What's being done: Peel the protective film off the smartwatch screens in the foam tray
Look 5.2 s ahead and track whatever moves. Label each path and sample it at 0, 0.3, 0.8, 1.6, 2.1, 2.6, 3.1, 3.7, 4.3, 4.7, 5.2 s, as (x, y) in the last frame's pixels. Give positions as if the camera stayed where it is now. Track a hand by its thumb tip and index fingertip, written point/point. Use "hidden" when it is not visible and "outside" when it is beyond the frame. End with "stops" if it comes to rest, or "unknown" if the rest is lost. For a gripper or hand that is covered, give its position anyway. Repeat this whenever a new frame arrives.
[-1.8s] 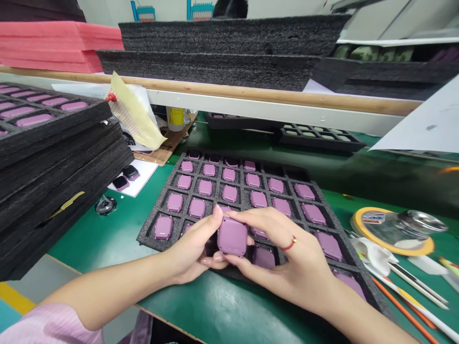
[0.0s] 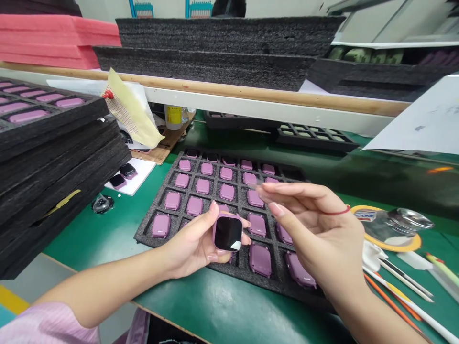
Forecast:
purple smartwatch: (228, 233) (228, 233) (228, 232) (240, 243) (232, 237) (252, 191) (290, 169) hidden hidden hidden (283, 173)
clear protective film: (256, 188) (257, 202) hidden hidden hidden hidden hidden hidden hidden hidden hidden
left hand: (228, 202)/(249, 227) (228, 203)/(244, 229) (229, 206)/(233, 227) (235, 212)/(228, 224) (230, 204)/(242, 223) (222, 203)/(225, 219) (240, 225)/(233, 231) (249, 259)/(241, 256) (251, 271)/(245, 267) (246, 269)/(246, 268) (204, 189)/(232, 215)
right hand: (270, 204)/(277, 195) (263, 225)/(260, 221) (232, 259)/(222, 240) (233, 233)/(234, 222) (229, 249)/(239, 201) (247, 196)/(252, 182) (277, 164)/(279, 157) (223, 156)/(224, 150) (194, 152)/(195, 146) (186, 150)/(187, 144) (215, 214)/(206, 186)

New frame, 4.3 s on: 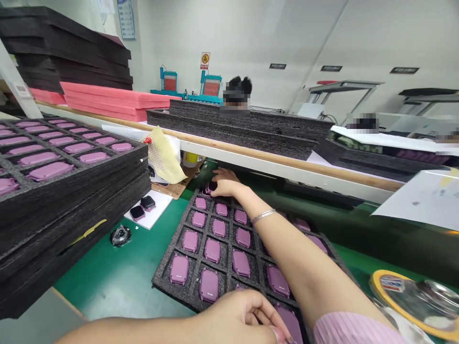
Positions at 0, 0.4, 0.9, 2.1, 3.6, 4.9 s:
purple smartwatch: hidden hidden (266, 263) (296, 312) (302, 313) (293, 318)
purple smartwatch: hidden hidden (254, 256) (281, 301) (286, 304) (279, 315)
purple smartwatch: hidden hidden (242, 253) (266, 293) (269, 293) (263, 312)
left hand: (291, 342)/(282, 336) (284, 339)/(283, 338) (242, 238)/(265, 269) (309, 324)/(287, 315) (301, 312)/(287, 299) (294, 332)/(299, 297)
right hand: (212, 190)/(213, 185) (205, 188)/(206, 182) (247, 264)/(239, 233) (254, 314)/(279, 245) (258, 313)/(295, 239) (303, 280)/(260, 236)

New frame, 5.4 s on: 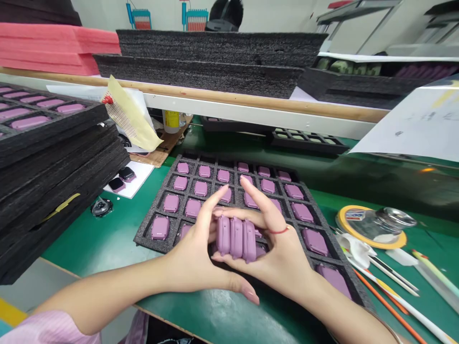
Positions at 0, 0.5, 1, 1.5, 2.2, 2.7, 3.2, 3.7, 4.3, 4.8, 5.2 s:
purple smartwatch: (249, 241) (224, 229) (224, 231) (225, 234) (228, 237) (233, 223) (225, 163) stops
purple smartwatch: (237, 238) (214, 236) (207, 240) (206, 240) (208, 239) (211, 232) (209, 226) (215, 224) (219, 227) (222, 232) (223, 233)
purple smartwatch: (224, 235) (205, 243) (199, 242) (197, 243) (200, 243) (205, 241) (200, 238) (200, 237) (203, 240) (203, 243) (203, 245)
clear protective film: hidden hidden (261, 185) (235, 232) hidden hidden hidden hidden hidden hidden hidden
clear protective film: hidden hidden hidden hidden hidden hidden hidden hidden hidden (256, 190) (255, 199)
left hand: (257, 290)/(229, 192) (222, 206)/(236, 218) (216, 204)/(241, 219) (216, 203)/(239, 223) (219, 206)/(229, 227) (224, 209)/(225, 220) (216, 202)/(225, 219) (213, 198)/(226, 219) (214, 198)/(233, 217) (214, 202)/(244, 223) (214, 203)/(244, 222)
right hand: (215, 252)/(240, 177) (227, 241)/(233, 240) (291, 198)/(301, 199) (262, 254)/(243, 244) (219, 258)/(225, 218) (230, 230)/(230, 200) (222, 157)/(224, 153) (214, 248)/(223, 227) (223, 239)/(228, 241) (284, 194)/(288, 196) (270, 208)/(275, 206)

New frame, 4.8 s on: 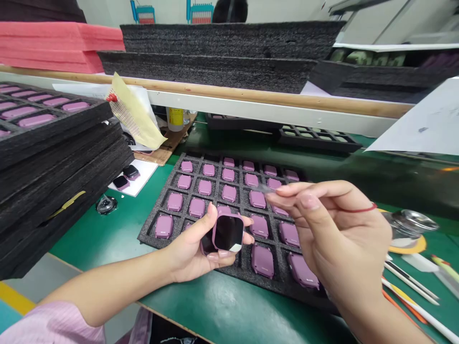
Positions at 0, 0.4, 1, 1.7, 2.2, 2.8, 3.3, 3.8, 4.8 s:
purple smartwatch: (228, 233) (229, 234) (229, 234) (229, 239) (228, 186) (206, 156) (210, 158) stops
purple smartwatch: (208, 244) (208, 245) (209, 246) (206, 246) (205, 226) (217, 226) (224, 227) (227, 229) (231, 234)
clear protective film: (264, 189) (263, 199) (231, 232) hidden hidden hidden hidden hidden hidden
left hand: (219, 201)/(250, 223) (219, 202)/(250, 222) (224, 206)/(245, 224) (226, 201)/(245, 240) (223, 200)/(220, 213) (222, 198)/(240, 221) (221, 200)/(235, 218) (222, 200)/(241, 222) (223, 202)/(251, 227)
right hand: (294, 195)/(299, 196) (279, 208)/(284, 207) (245, 263)/(225, 257) (223, 256)/(231, 217) (223, 193)/(224, 176) (208, 155)/(208, 151) (222, 240)/(233, 242) (228, 244)/(235, 241) (268, 217)/(266, 214)

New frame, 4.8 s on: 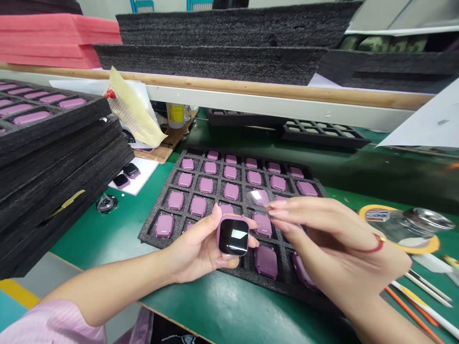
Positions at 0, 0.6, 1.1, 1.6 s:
purple smartwatch: (233, 235) (233, 236) (232, 240) (222, 183)
clear protective film: (258, 199) (235, 232) hidden hidden
left hand: (225, 202)/(254, 227) (231, 209)/(246, 234) (229, 201)/(241, 228) (228, 204)/(228, 225)
right hand: (273, 218)/(270, 215) (231, 258)/(225, 238) (228, 254)/(234, 220) (217, 192)/(220, 175)

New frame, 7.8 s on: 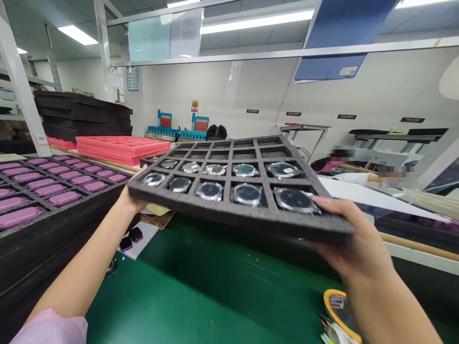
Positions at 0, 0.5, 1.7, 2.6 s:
black foam tray of round watches: (228, 175) (221, 307) (217, 316) (217, 316)
round silver-rimmed watch: (283, 170) (283, 170) (280, 292) (236, 267)
round silver-rimmed watch: (245, 171) (245, 171) (246, 315) (206, 264)
left hand: (149, 163)/(161, 169) (147, 275)/(153, 273) (252, 326)/(248, 316) (211, 236)/(218, 261)

